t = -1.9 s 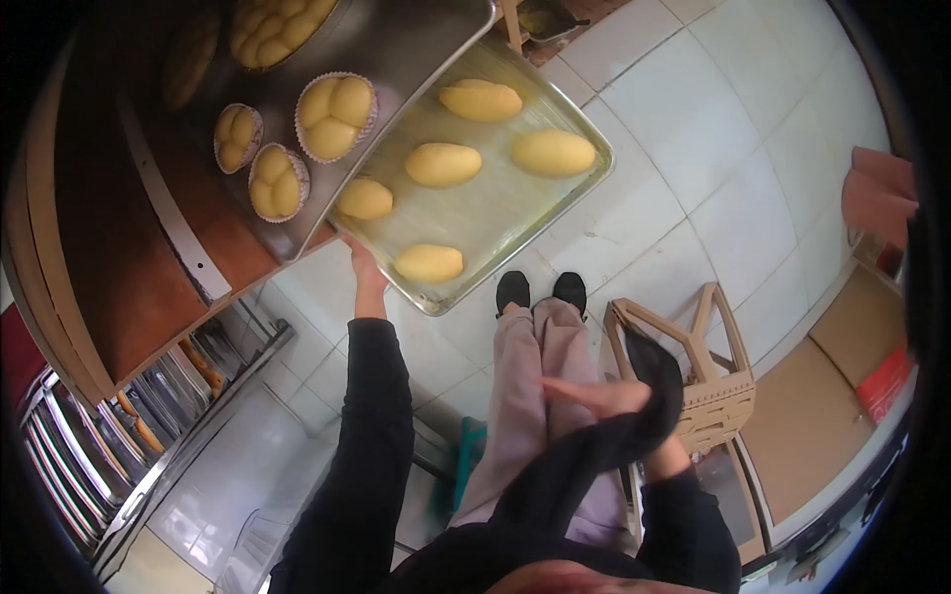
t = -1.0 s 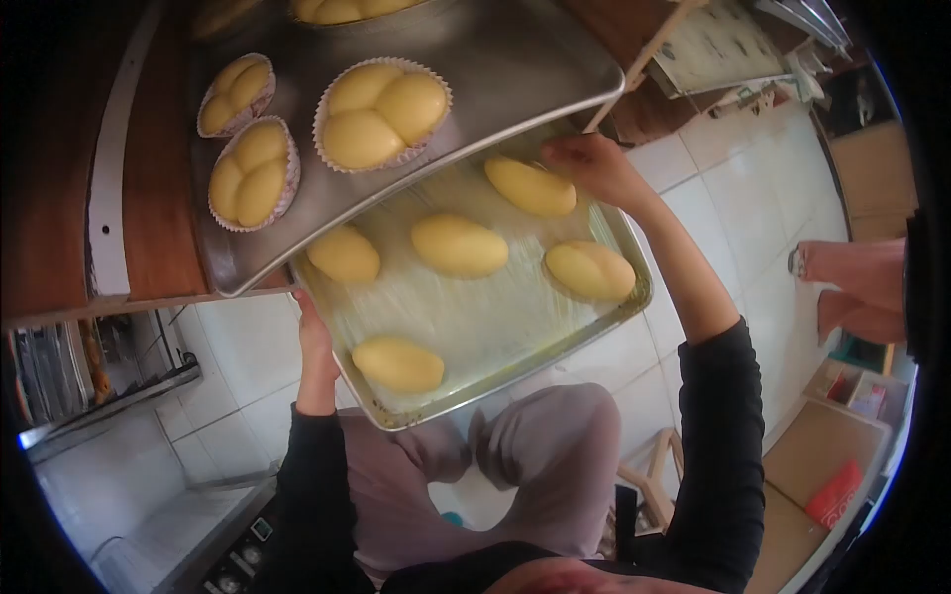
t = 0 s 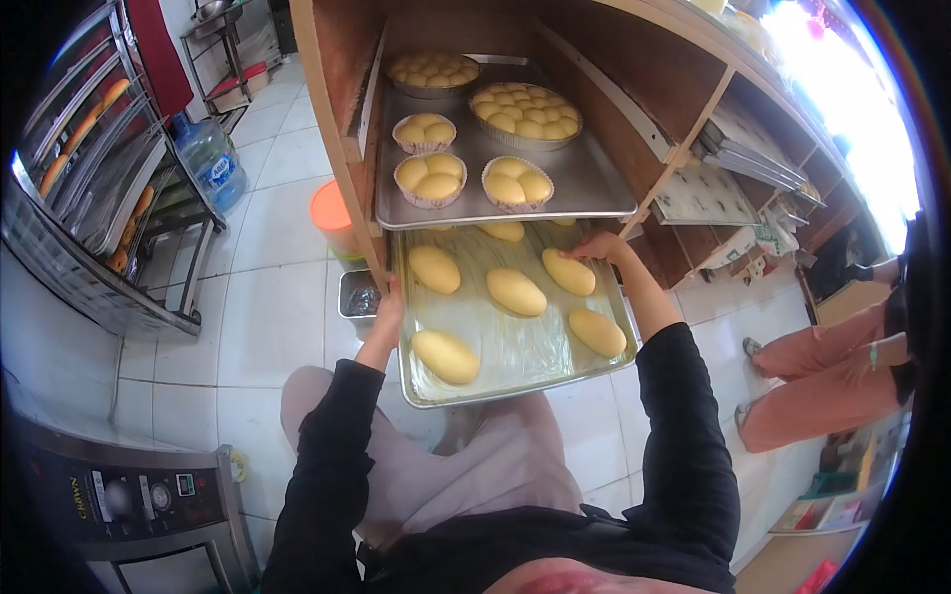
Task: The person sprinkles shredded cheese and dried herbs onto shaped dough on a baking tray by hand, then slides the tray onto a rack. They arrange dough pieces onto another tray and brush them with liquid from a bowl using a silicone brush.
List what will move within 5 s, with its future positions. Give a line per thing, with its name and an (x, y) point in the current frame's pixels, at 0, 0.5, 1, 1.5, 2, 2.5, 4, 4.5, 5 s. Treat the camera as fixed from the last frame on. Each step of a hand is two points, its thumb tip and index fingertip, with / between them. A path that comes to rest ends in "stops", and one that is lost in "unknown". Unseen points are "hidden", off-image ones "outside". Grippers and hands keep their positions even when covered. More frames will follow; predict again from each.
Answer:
right hand: (564, 261)/(580, 260) (559, 255)/(564, 258) (554, 255)/(561, 255) (569, 247)/(579, 259) (578, 256)/(580, 256) (558, 273)/(566, 245) (582, 284)/(589, 258) (583, 287)/(590, 254) (629, 302)/(612, 314)

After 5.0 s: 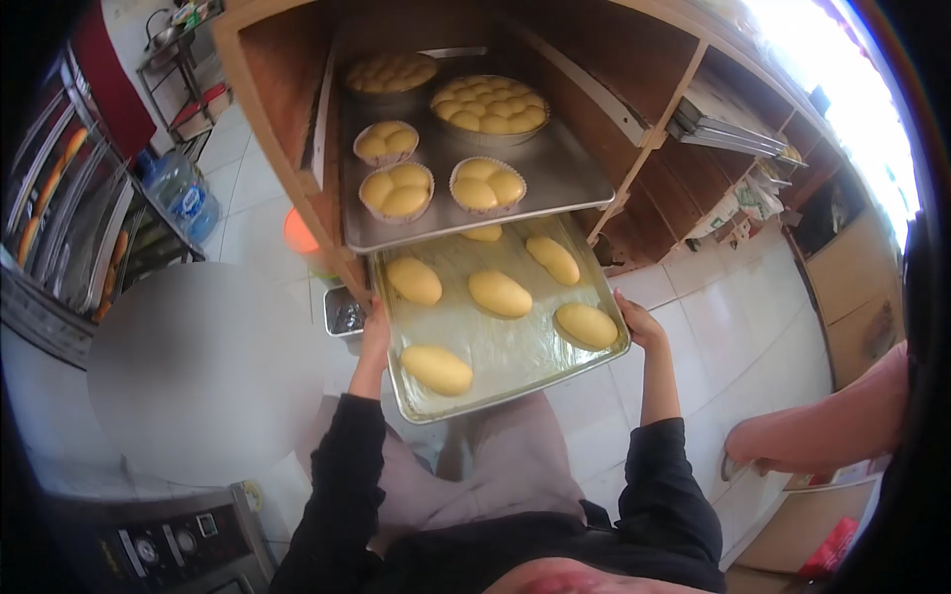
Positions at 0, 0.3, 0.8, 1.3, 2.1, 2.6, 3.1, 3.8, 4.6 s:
greased metal baking tray: (498, 304) (490, 321) (471, 362) (523, 446) (819, 487) (566, 160) outside stops
oval dough piece: hidden hidden hidden (413, 36) (413, 36) (413, 36) (413, 36) (413, 36) (404, 4)
left hand: (374, 296)/(396, 307) (383, 300)/(389, 302) (400, 399)/(383, 380) (379, 532)/(378, 540) unknown
right hand: (616, 290)/(600, 302) (600, 293)/(595, 285) (627, 365)/(622, 384) (723, 501)/(710, 521) unknown

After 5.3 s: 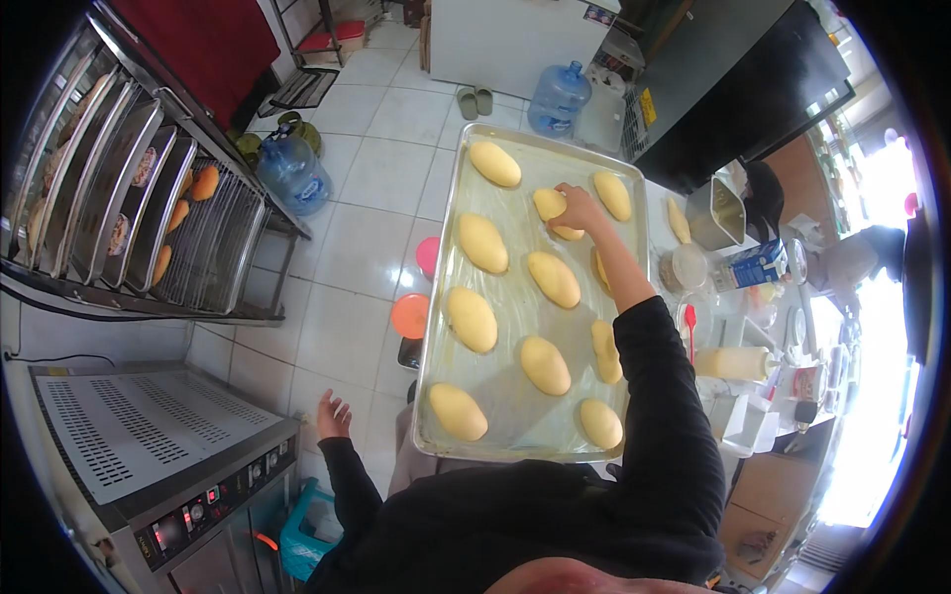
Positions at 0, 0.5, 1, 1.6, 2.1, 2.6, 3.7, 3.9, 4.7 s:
oval dough piece: (544, 365) (544, 365) (544, 365) (543, 338) (546, 339) (539, 363) (537, 387) stops
left hand: (323, 398)/(328, 389) (248, 149)/(247, 132) (112, 197)/(111, 186) (234, 410)/(230, 392) (230, 412)/(227, 395) (234, 417)/(232, 403) (243, 434)/(241, 420) (240, 435)/(237, 421) (250, 403)/(251, 387)
right hand: (548, 227)/(556, 188) (276, 448)/(260, 388) outside/(293, 551) (526, 392)/(547, 339) (532, 379)/(549, 342) (527, 403)/(541, 367) (540, 294)/(556, 254) (547, 287)/(562, 255) (599, 317)/(633, 287)

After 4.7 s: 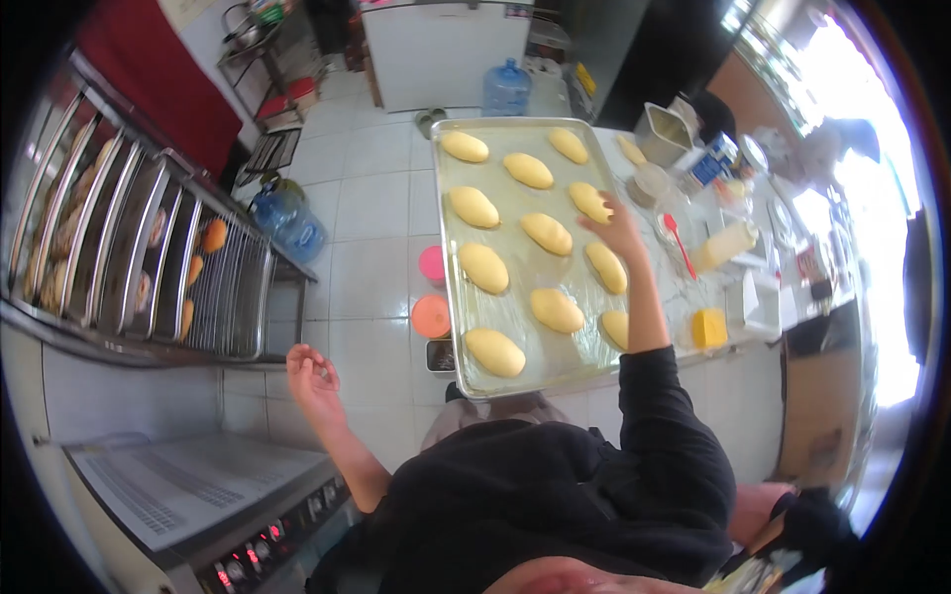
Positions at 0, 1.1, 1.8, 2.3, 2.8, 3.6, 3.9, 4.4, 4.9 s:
clear bowl of milky liquid: (672, 223) (671, 225) (537, 319) (469, 360) (414, 418) (405, 434) (407, 430) (406, 418) (409, 400)
red silicone brush: (681, 245) (681, 245) (584, 307) (521, 329) (524, 312) (487, 343) (475, 293) (560, 350) (536, 317)
left hand: (306, 360)/(304, 347) (543, 296)/(543, 284) (498, 322)/(506, 305) (427, 374)/(437, 347) (383, 443)/(380, 413) (372, 466)/(368, 434) (373, 460)/(369, 429) (373, 448)/(370, 418) (371, 429)/(371, 399)
right hand: (582, 224)/(602, 195) (677, 244)/(683, 244) (578, 322)/(565, 290) (527, 309)/(522, 310) (527, 274)/(526, 283) (472, 322)/(482, 324) (471, 281)/(478, 286) (568, 343)/(568, 346) (549, 311)/(550, 313)

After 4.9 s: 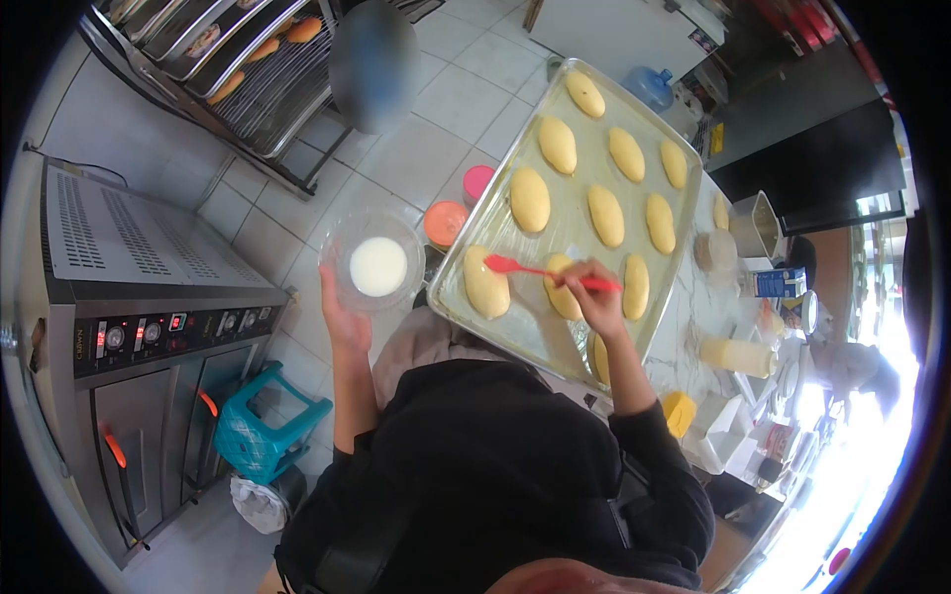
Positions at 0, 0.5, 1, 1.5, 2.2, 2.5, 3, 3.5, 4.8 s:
clear bowl of milky liquid: (374, 261) (373, 260) (380, 256) (414, 245) (523, 271) (508, 251) (496, 227) (499, 226) hidden
red silicone brush: (551, 275) (546, 273) (516, 306) (524, 339) (582, 319) (624, 324) (596, 319) (584, 323) (635, 346)
left hand: (317, 266)/(339, 240) (318, 267)/(339, 241) (325, 260)/(347, 235) (359, 238)/(385, 217) (482, 236)/(506, 229) (467, 227)/(487, 217) (455, 205)/(475, 200) (457, 203)/(480, 196) unknown
right hand: (567, 278)/(567, 281) (568, 280)/(567, 281) (530, 327)/(528, 322) (537, 361)/(535, 357) (611, 318)/(601, 328) (658, 339)/(641, 344) (612, 330)/(606, 331) (588, 339)/(590, 338) (666, 348)/(650, 352)

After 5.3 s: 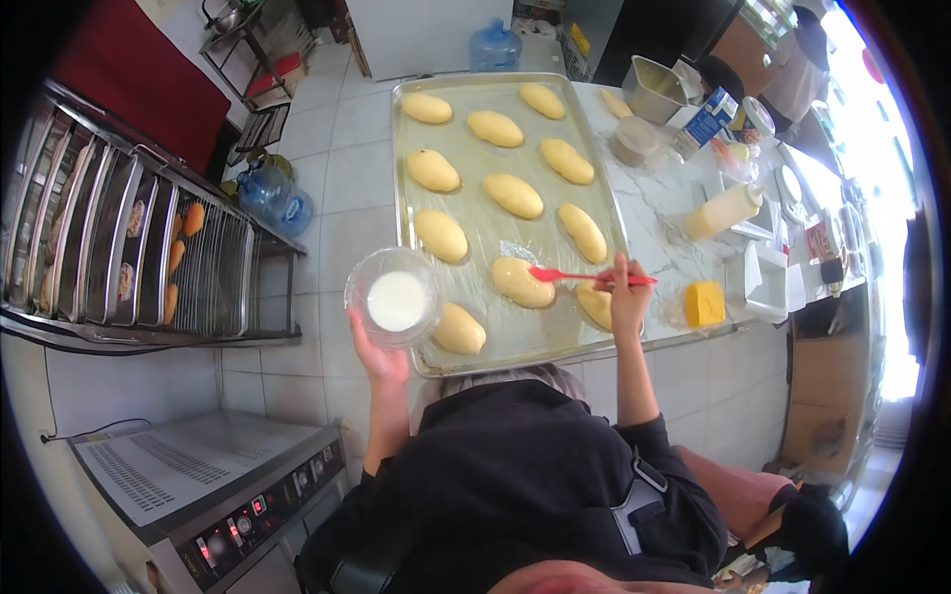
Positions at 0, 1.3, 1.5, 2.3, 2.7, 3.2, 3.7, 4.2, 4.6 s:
clear bowl of milky liquid: hidden (425, 276) (449, 271) (531, 288) (522, 285) (510, 280) (503, 277) (495, 274) (477, 264)
red silicone brush: (591, 278) (600, 298) (609, 316) (648, 325) (667, 361) (672, 368) (671, 367) (675, 345) (671, 354)
right hand: (620, 258)/(613, 276) (630, 297)/(620, 310) (645, 307)/(630, 317) (696, 337)/(672, 339) (695, 372)/(673, 372) (697, 382)/(677, 379) (688, 376)/(673, 378) (707, 346)/(689, 349) (708, 357)/(687, 362)

